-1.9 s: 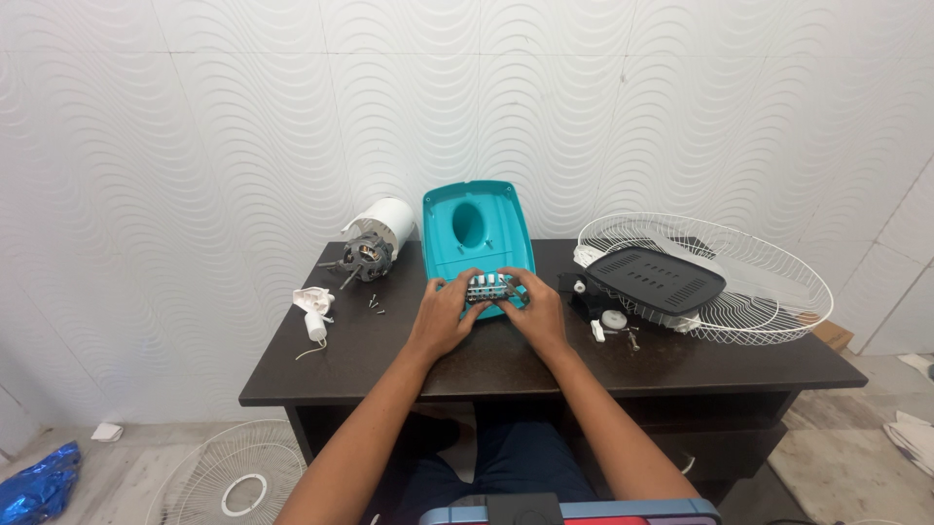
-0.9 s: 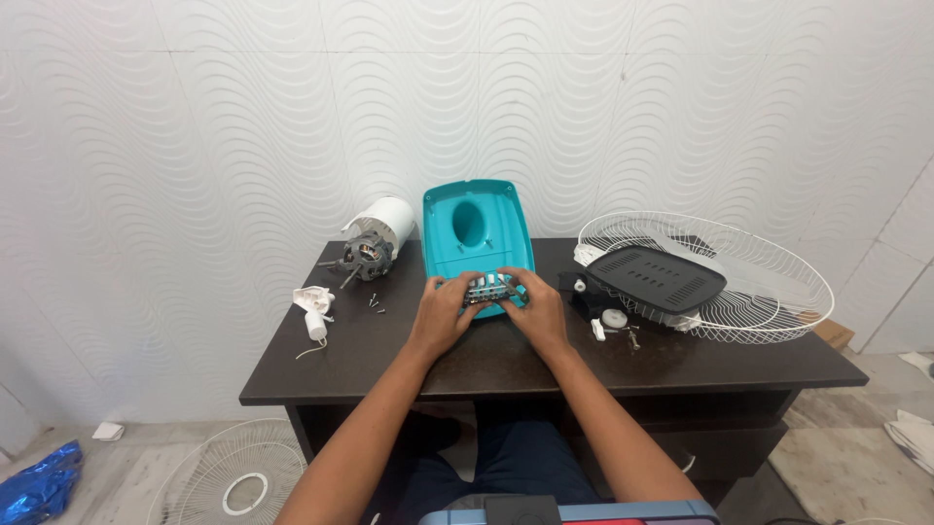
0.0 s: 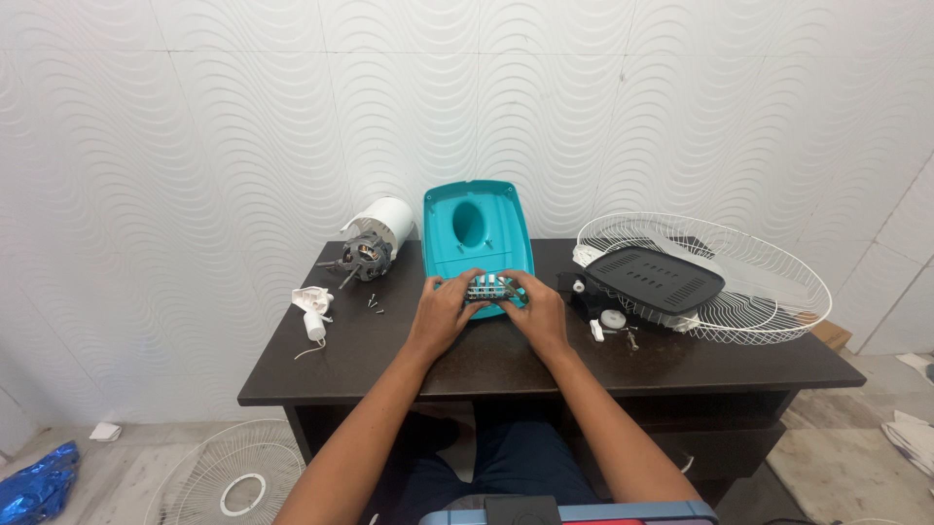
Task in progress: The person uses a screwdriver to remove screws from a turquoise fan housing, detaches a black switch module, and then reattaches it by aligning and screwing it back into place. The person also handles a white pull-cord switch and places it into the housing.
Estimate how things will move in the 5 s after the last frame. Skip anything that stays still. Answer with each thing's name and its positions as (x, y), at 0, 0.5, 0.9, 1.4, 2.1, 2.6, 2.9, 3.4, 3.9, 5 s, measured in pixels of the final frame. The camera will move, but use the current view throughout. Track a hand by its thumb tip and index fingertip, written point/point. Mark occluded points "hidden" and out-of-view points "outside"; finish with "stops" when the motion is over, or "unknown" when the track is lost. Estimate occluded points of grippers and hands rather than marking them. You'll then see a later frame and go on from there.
black switch module with white buttons: (487, 289) (490, 291) (487, 289) (485, 289) (463, 276) (415, 278) (411, 285) (397, 289) (409, 291) (412, 296)
left hand: (489, 304)/(481, 272) (487, 302)/(480, 278) (488, 304)/(481, 272) (489, 299)/(471, 286) (465, 278)/(451, 267) (399, 260)/(406, 270) (408, 264)/(406, 278) (383, 276)/(370, 281) (403, 292)/(389, 290) (364, 262)/(374, 256)
right hand: (495, 300)/(500, 273) (495, 300)/(500, 270) (493, 299)/(501, 274) (494, 294)/(502, 269) (527, 266)/(529, 257) (523, 273)/(529, 266) (484, 296)/(494, 290) (488, 313)/(491, 309) (489, 310)/(491, 305) (526, 265)/(556, 246)

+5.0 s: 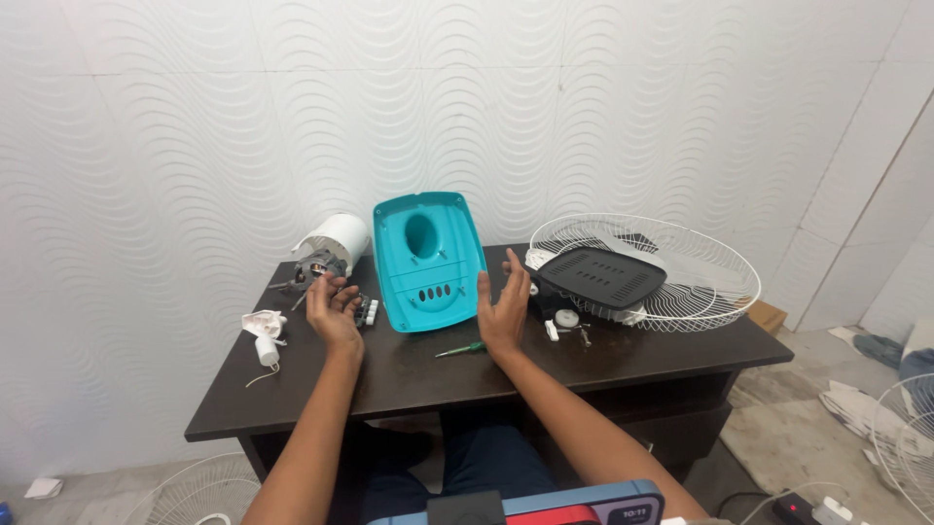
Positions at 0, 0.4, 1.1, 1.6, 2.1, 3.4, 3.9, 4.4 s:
left hand: (319, 281)/(330, 274) (324, 282)/(332, 276) (358, 271)/(353, 263) (369, 279)/(367, 276) (369, 280)/(367, 279) (393, 298)/(371, 259) (372, 315)/(366, 306) (375, 313)/(364, 306)
right hand: (481, 272)/(510, 251) (484, 272)/(512, 251) (485, 278)/(514, 256) (475, 282)/(493, 266) (480, 290)/(486, 279) (484, 288)/(484, 275) (457, 305)/(461, 301) (457, 302)/(460, 298)

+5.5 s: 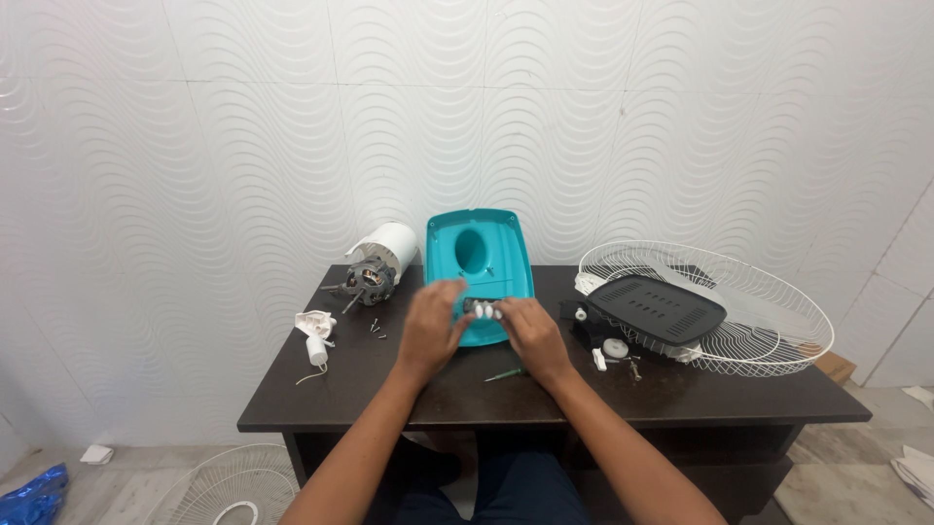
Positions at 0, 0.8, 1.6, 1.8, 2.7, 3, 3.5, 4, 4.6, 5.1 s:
left hand: (474, 316)/(461, 285) (463, 317)/(478, 297) (472, 320)/(462, 293) (469, 311)/(443, 274) (450, 298)/(432, 276) (468, 314)/(447, 295) (468, 315)/(446, 293) (470, 316)/(444, 294) (466, 327)/(441, 293) (465, 325)/(438, 295)

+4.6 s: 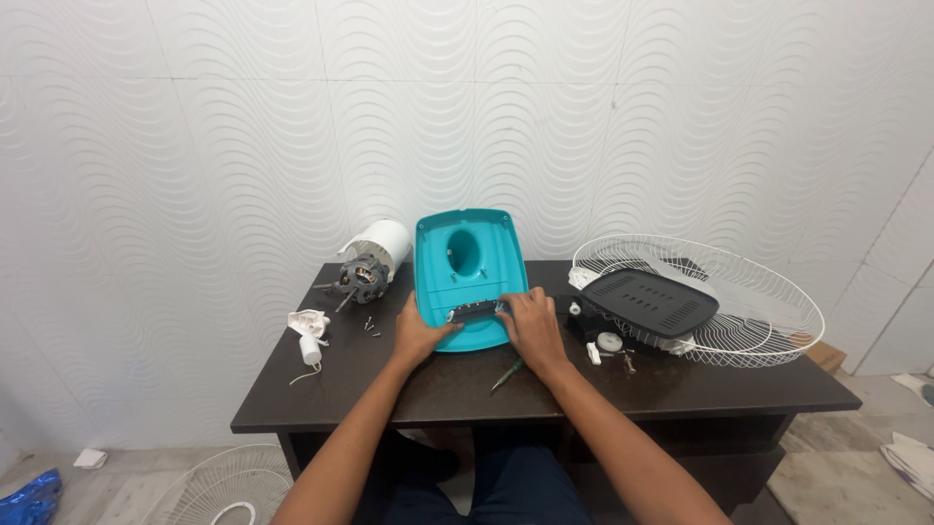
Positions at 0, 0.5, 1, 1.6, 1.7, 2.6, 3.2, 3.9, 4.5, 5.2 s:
right hand: (496, 315)/(500, 300) (497, 316)/(502, 302) (497, 318)/(503, 302) (497, 321)/(501, 305) (498, 320)/(502, 305) (542, 319)/(544, 320) (541, 331)/(542, 327) (505, 314)/(494, 284) (508, 310)/(508, 279) (507, 308)/(503, 282)

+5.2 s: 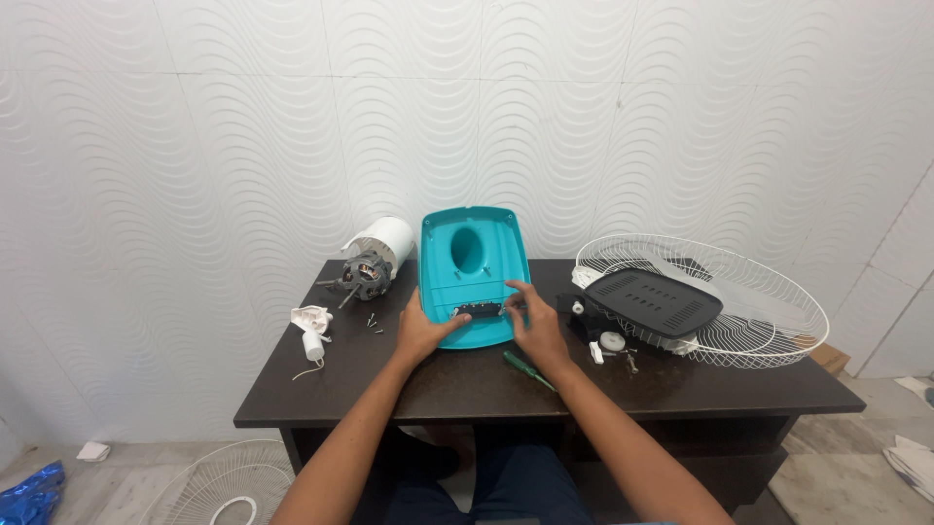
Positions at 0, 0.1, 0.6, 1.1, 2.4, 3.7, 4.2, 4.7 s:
green screwdriver: (528, 369) (528, 369) (528, 369) (528, 369) (528, 369) (537, 376) (507, 291) (536, 282)
right hand: (509, 308)/(506, 282) (508, 309)/(504, 284) (506, 310)/(499, 299) (506, 310)/(505, 303) (506, 313)/(508, 299) (509, 370)/(531, 358) (518, 278)/(519, 270) (534, 283)/(535, 273)

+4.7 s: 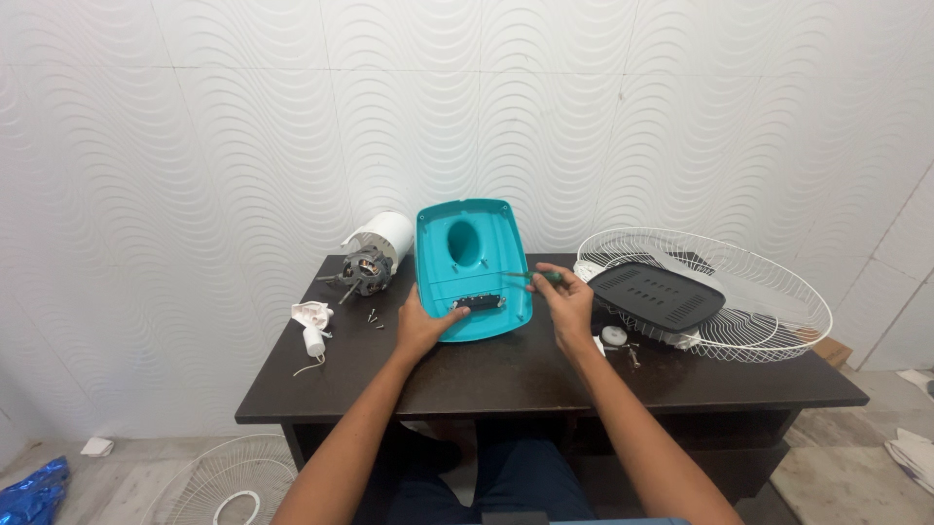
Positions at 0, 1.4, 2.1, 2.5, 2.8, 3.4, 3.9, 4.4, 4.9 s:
green screwdriver: (537, 276) (531, 300) (531, 301) (531, 299) (527, 298) stops
right hand: (536, 277)/(537, 267) (518, 296)/(534, 305) (517, 298)/(533, 309) (522, 294)/(531, 291) (524, 299)/(522, 288) (521, 299)/(524, 278) (525, 296)/(536, 290) (526, 300)/(534, 293) (513, 304)/(521, 295)

